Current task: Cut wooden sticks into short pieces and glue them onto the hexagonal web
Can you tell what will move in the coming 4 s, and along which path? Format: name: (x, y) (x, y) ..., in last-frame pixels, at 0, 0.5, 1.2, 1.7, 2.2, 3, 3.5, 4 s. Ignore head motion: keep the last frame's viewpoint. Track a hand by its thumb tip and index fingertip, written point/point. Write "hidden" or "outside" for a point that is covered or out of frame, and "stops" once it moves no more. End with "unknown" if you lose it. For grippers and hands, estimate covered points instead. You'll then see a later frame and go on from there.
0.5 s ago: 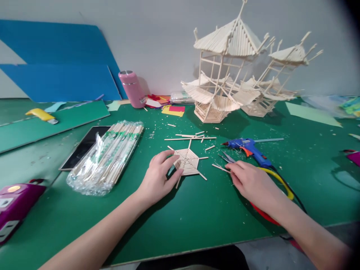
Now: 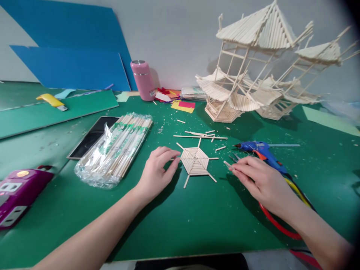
thin wooden stick: (230, 167) (205, 172) (202, 170) (198, 171) (196, 171) (197, 170) (198, 169) (202, 168)
left hand: (178, 159)/(182, 157) (191, 176)/(195, 170) (190, 177)/(195, 163) (188, 174)/(189, 171) (189, 175)/(185, 180) stops
right hand: (236, 174)/(229, 173) (214, 177)/(210, 178) (214, 176)/(209, 174) (208, 180)/(204, 179) (206, 180)/(203, 178) (205, 178)/(202, 177) (206, 178)/(202, 177) (208, 178)/(207, 171)

